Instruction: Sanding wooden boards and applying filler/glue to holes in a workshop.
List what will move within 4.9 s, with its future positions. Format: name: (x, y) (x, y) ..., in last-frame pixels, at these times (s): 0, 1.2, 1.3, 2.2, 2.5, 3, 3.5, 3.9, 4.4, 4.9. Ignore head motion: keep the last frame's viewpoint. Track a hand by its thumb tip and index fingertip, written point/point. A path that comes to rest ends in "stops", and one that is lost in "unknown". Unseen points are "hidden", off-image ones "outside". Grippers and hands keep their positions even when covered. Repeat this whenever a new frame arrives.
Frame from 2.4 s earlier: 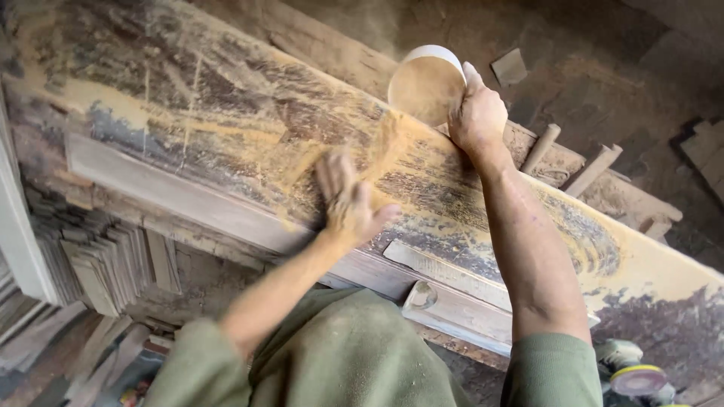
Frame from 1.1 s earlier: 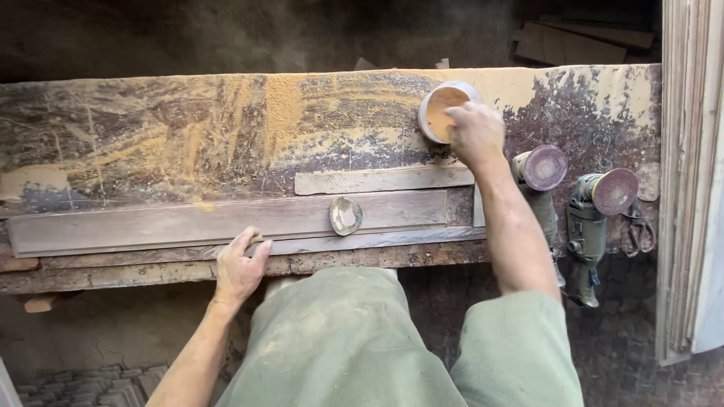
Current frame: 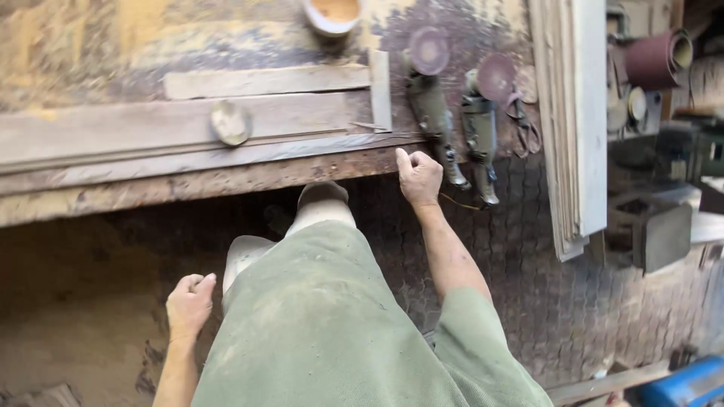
small glue bottle with thin nozzle: hidden (382, 148) (365, 143) (346, 132) (346, 134) (399, 122) (452, 100) (406, 144) (378, 171) (271, 200)
worn round sanding disc: (231, 123) (231, 123) (231, 123) (231, 123) (231, 123) (231, 123) (231, 123) (231, 123) (231, 123) (221, 139)
left hand: (209, 279)/(205, 282) (381, 151)/(379, 156) (370, 144)/(363, 152) (355, 133)/(344, 130) (354, 139)/(345, 129) (416, 129)/(399, 122) (445, 124)/(442, 128) (359, 78)/(350, 128) (391, 182)/(376, 174) (285, 203)/(264, 191)
right hand: (401, 152)/(408, 171) (382, 158)/(377, 140) (373, 144)/(368, 133) (390, 159)/(397, 160) (390, 156)/(397, 158) (411, 119)/(398, 118) (458, 113)/(445, 107) (472, 103)/(463, 95) (388, 158)/(375, 152) (232, 153)/(218, 127)

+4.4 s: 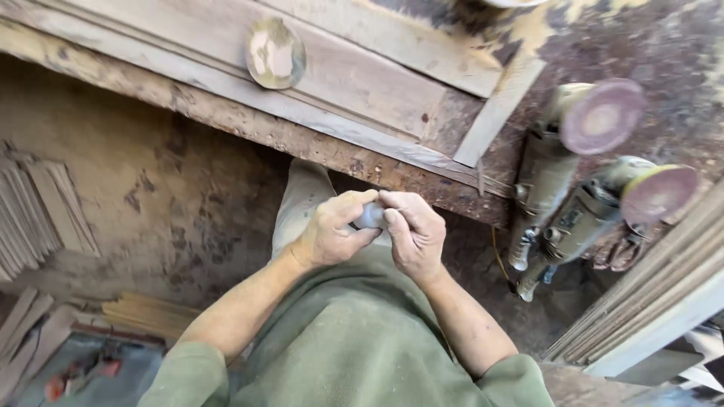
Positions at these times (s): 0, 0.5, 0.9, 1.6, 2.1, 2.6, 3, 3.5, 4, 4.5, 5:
small glue bottle with thin nozzle: (370, 215) (236, 174) (260, 39) (364, 157) (358, 155) (373, 153) (378, 146) (356, 150) outside (230, 10) (317, 134)
worn round sanding disc: (275, 53) (235, 51) (324, 104) (470, 161) (470, 157) (470, 158) (471, 157) (468, 162) (406, 131) (378, 119) (409, 164)
left hand: (382, 230)/(372, 211) (251, 184)/(235, 158) (273, 53)/(258, 18) (378, 162)/(357, 160) (375, 159)/(353, 159) (390, 156)/(367, 159) (393, 149)/(370, 153) (372, 153)/(350, 157) outside (245, 16)/(238, 3) (333, 138)/(315, 137)
right hand: (386, 214)/(378, 194) (238, 82)/(231, 43) (324, 119)/(317, 96) (455, 169)/(458, 148) (456, 165)/(459, 145) (456, 165)/(459, 147) (456, 164)/(459, 146) (454, 167)/(457, 148) (394, 123)/(393, 129) (359, 118)/(358, 112) (400, 176)/(398, 160)

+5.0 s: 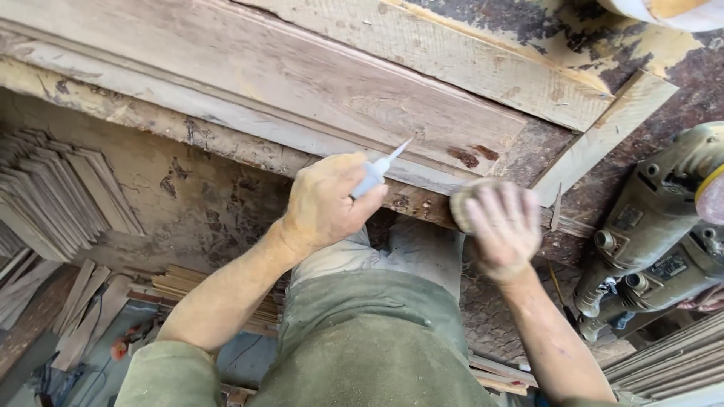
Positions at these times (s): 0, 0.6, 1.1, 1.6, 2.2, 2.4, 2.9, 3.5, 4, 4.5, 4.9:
small glue bottle with thin nozzle: (369, 177) (377, 182) (387, 116) (364, 66) (361, 60) (363, 65) (373, 72) (366, 80) (355, 79) (369, 77) (375, 83)
worn round sanding disc: (481, 207) (527, 206) (504, 182) (557, 164) (557, 164) (557, 164) (497, 172) (502, 163) (437, 158) (503, 130) (533, 160)
left hand: (390, 185)/(366, 180) (393, 186)/(370, 190) (406, 132)/(396, 105) (379, 73)/(363, 36) (378, 68)/(360, 50) (380, 73)/(362, 56) (390, 76)/(372, 44) (383, 85)/(368, 61) (374, 87)/(358, 67) (383, 87)/(367, 54) (391, 91)/(374, 65)
right hand: (466, 216)/(463, 194) (501, 206)/(509, 188) (487, 188)/(489, 168) (607, 147)/(604, 135) (655, 10)/(637, 35) (488, 158)/(501, 140) (467, 172)/(469, 158) (469, 166)/(465, 155) (401, 162)/(402, 147) (464, 129)/(456, 141) (493, 173)/(501, 155)

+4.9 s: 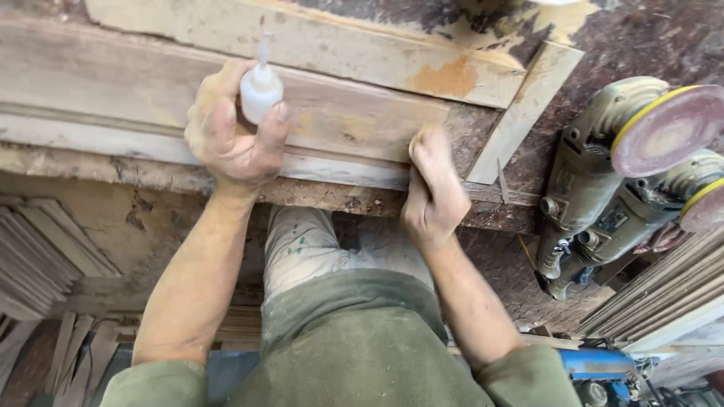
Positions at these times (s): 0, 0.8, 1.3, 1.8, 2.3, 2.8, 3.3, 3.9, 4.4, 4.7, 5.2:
small glue bottle with thin nozzle: (260, 94) (375, 188) (386, 187) (374, 187) (373, 190) (301, 190) (286, 194) (275, 201) (356, 200) (358, 198) (352, 197)
worn round sanding disc: (424, 149) (497, 180) (496, 181) (494, 180) (490, 181) (482, 179) (482, 182) (308, 163) (472, 188) stops
left hand: (279, 99)/(255, 75) (392, 198)/(368, 186) (408, 193)/(377, 193) (395, 189)/(362, 202) (392, 193)/(365, 193) (314, 194)/(301, 198) (299, 196)/(291, 204) (302, 206)/(282, 195) (376, 205)/(352, 204) (374, 203)/(352, 200) (370, 201)/(350, 198)
right hand: (411, 161)/(412, 144) (459, 178)/(464, 167) (461, 178)/(465, 166) (462, 178)/(463, 165) (464, 178)/(463, 165) (465, 176)/(465, 162) (469, 176)/(467, 161) (308, 166)/(285, 145) (458, 190)/(453, 172) stops

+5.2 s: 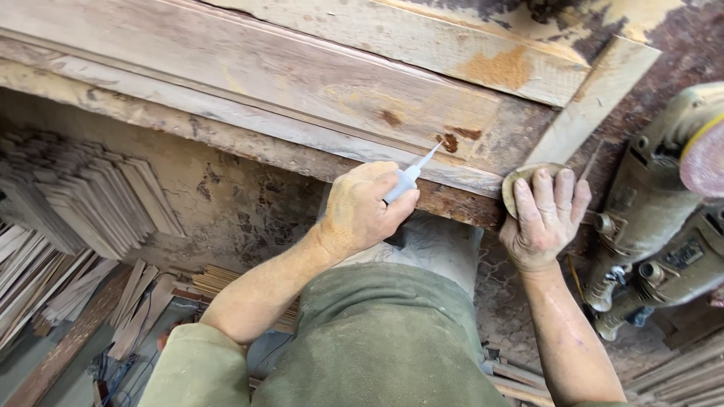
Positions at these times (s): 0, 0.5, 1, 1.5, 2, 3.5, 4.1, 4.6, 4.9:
small glue bottle with thin nozzle: (402, 184) (350, 173) (122, 42) (37, 94) outside outside outside outside outside
worn round sanding disc: (534, 192) (536, 192) (335, 66) (354, 95) (139, 145) outside outside outside outside
long wooden panel with grooved edges: (238, 59) (238, 59) (238, 59) (238, 59) (238, 59) (139, 66) (60, 13) stops
left hand: (419, 190)/(399, 186) (356, 174)/(348, 179) (131, 52)/(136, 45) (31, 101)/(46, 80) outside outside outside outside outside
right hand: (516, 192)/(514, 174) (517, 190)/(518, 175) (330, 85)/(312, 53) (377, 137)/(340, 83) (162, 175)/(114, 139) (87, 9)/outside outside outside outside

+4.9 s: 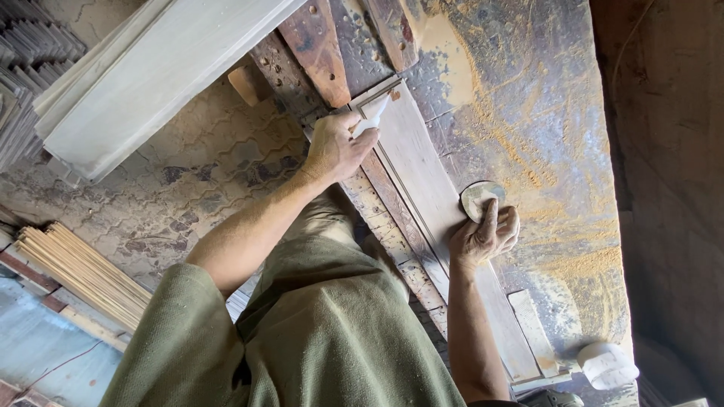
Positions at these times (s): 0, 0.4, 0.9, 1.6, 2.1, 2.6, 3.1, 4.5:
small glue bottle with thin nozzle: (365, 125) (382, 139) (450, 231) (404, 230) (230, 128) (230, 58) outside outside
worn round sanding disc: (483, 201) (475, 175) (480, 162) stops
left hand: (376, 128)/(358, 144) (384, 156)/(379, 141) (446, 249)/(451, 224) (414, 244)/(409, 228) (241, 141)/(219, 152) (239, 70)/(223, 77) outside/(261, 15) outside
right hand: (482, 209)/(493, 195) (455, 201)/(478, 185) (604, 351)/(602, 347) (548, 300)/(548, 296) (360, 65)/(364, 48) (296, 77)/(337, 25) (313, 62)/outside (378, 98)/(430, 68)

